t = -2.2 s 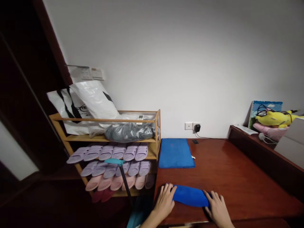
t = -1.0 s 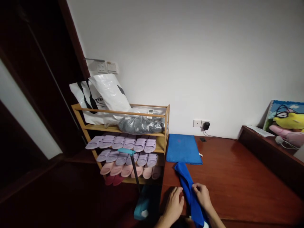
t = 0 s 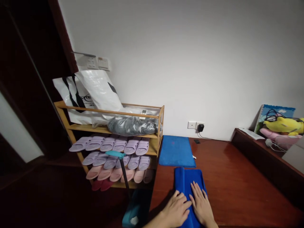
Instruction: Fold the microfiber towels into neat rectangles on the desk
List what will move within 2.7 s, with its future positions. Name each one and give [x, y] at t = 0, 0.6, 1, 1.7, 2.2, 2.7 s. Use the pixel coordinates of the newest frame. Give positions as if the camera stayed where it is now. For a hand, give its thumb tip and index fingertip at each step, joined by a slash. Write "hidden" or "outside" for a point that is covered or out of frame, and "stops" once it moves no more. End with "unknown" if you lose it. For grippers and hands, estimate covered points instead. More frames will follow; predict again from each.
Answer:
dark blue microfiber towel: [190, 193] [195, 199] [195, 202] [204, 201] [197, 200] [206, 197]
left hand: [190, 213]/[191, 207] [189, 207]/[190, 195] [164, 217]/[174, 198] [193, 211]/[189, 192] [150, 212]/[163, 195] [148, 204]/[157, 190]
right hand: [190, 197]/[190, 184] [204, 199]/[204, 186] [212, 199]/[211, 186] [227, 203]/[225, 190] [230, 202]/[227, 189] [248, 205]/[242, 190]

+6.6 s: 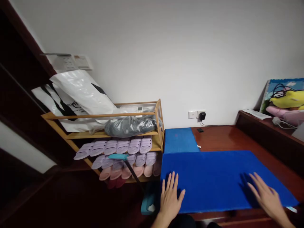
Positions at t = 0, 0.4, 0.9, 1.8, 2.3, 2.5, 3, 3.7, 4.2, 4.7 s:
right hand: [246, 187]/[243, 176] [230, 184]/[231, 173] [230, 185]/[231, 173] [230, 185]/[231, 174] [231, 187]/[230, 175] [232, 187]/[230, 175] [233, 191]/[227, 176] [233, 191]/[227, 178] [216, 189]/[215, 175] [223, 181]/[224, 174]

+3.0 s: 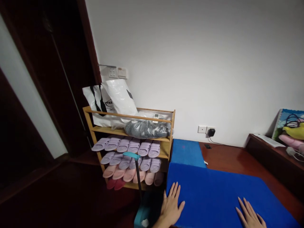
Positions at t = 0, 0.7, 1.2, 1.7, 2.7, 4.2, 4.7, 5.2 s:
dark blue microfiber towel: [225, 198] [225, 198] [225, 198] [225, 199] [224, 200] [220, 194] [224, 191] [232, 204]
right hand: [241, 217]/[235, 200] [241, 218]/[235, 202] [222, 210]/[222, 195] [231, 201]/[232, 195] [244, 218]/[245, 222] unknown

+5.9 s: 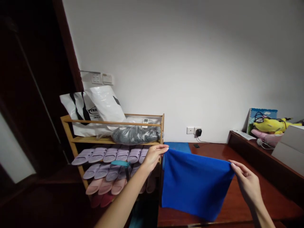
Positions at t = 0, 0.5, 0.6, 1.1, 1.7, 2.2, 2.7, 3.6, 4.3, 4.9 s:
dark blue microfiber towel: [196, 184] [195, 174] [194, 176] [201, 187] [201, 199] [192, 194] [186, 187] [184, 188] [186, 186] [186, 190]
left hand: [169, 148]/[168, 145] [165, 147]/[167, 147] [165, 149]/[167, 150] [163, 161]/[162, 164] [166, 165]/[163, 172] [173, 154]/[169, 158] [171, 156]/[169, 158] [177, 166]/[175, 159] [179, 206]/[182, 189] [170, 211]/[172, 195]
right hand: [231, 164]/[229, 160] [227, 159]/[224, 154] [228, 161]/[226, 157] unknown

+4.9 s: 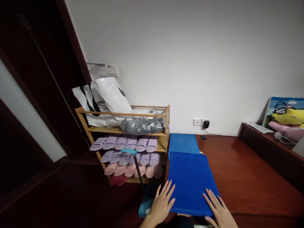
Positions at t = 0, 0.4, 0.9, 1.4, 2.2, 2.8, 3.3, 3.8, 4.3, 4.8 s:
light blue microfiber towel: [184, 144] [184, 144] [184, 144] [184, 144] [184, 144] [184, 144] [184, 144] [185, 153] stops
left hand: [173, 199]/[176, 184] [168, 211]/[175, 199] [170, 206]/[176, 202] [165, 206]/[173, 203] [181, 175]/[179, 165] [179, 177]/[178, 165] [179, 183]/[178, 170] [175, 183]/[174, 176] [175, 174]/[177, 166] [173, 163]/[170, 163]
right hand: [208, 216]/[204, 195] [215, 222]/[211, 203] [220, 220]/[214, 201] [215, 220]/[210, 205] [191, 169]/[192, 161] [192, 161]/[194, 155] [194, 165]/[196, 159] [203, 172]/[204, 166] [206, 178]/[205, 169] [212, 170]/[214, 173]

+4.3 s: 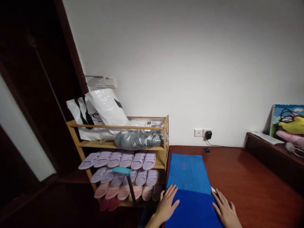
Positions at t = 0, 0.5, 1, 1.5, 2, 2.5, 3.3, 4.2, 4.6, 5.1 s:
dark blue microfiber towel: [194, 213] [196, 210] [191, 206] [195, 224] [198, 211] [195, 190] [193, 191] [191, 192] [191, 194] [194, 195]
light blue microfiber towel: [188, 174] [188, 172] [189, 168] [190, 177] [188, 163] stops
left hand: [177, 200]/[178, 188] [174, 185]/[170, 184] [170, 180]/[172, 177] [169, 192]/[171, 190] [169, 172]/[168, 175] [172, 156]/[171, 158] [174, 155]/[174, 156] [185, 170]/[185, 162] [181, 166]/[177, 160] [187, 198]/[185, 184]
right hand: [214, 204]/[213, 191] [221, 194]/[224, 197] [212, 189]/[210, 186] [219, 203]/[216, 197] [225, 180]/[225, 183] [214, 159]/[215, 162] [209, 159]/[209, 160] [187, 170]/[186, 164] [199, 167]/[202, 162] [188, 201]/[188, 187]

